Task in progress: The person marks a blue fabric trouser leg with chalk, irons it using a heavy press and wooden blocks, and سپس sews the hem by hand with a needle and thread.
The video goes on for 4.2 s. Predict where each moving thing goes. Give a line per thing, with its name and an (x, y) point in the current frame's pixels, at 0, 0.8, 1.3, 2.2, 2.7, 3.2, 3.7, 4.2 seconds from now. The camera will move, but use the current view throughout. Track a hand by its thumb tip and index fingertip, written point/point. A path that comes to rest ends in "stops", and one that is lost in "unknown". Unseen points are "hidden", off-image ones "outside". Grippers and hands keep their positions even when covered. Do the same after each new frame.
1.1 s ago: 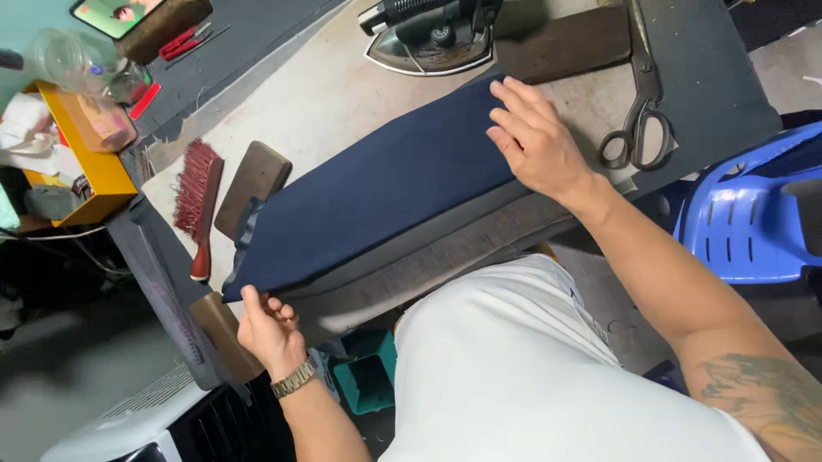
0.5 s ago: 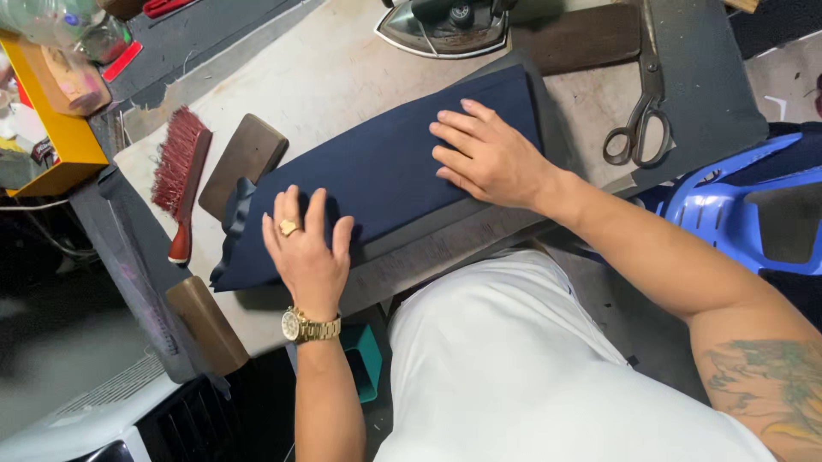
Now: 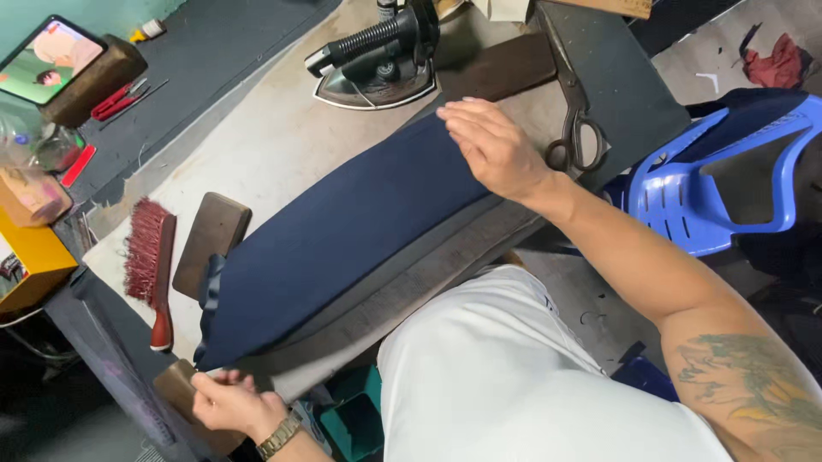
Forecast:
navy blue fabric piece: (344, 234) (225, 326) stops
scorched tan pressing cloth: (495, 9) outside (547, 4) (280, 178) (358, 236) (362, 227) (368, 230) (368, 230)
black and silver steam iron: (379, 71) (379, 71) (379, 71) (379, 71) (379, 71) (379, 71) (372, 69) (358, 42)
left hand: (201, 374)/(212, 383) (251, 331)/(234, 333) (367, 38)/outside (190, 324)/(190, 310) (301, 367)/(308, 351) (325, 281)/(289, 261) (277, 414)/(261, 415) (284, 358)/(273, 351)
right hand: (453, 132)/(443, 120) outside outside (454, 174)/(450, 182) (468, 256)/(468, 223) (417, 198)/(407, 153) (425, 58)/(399, 42) (322, 45)/(339, 29)

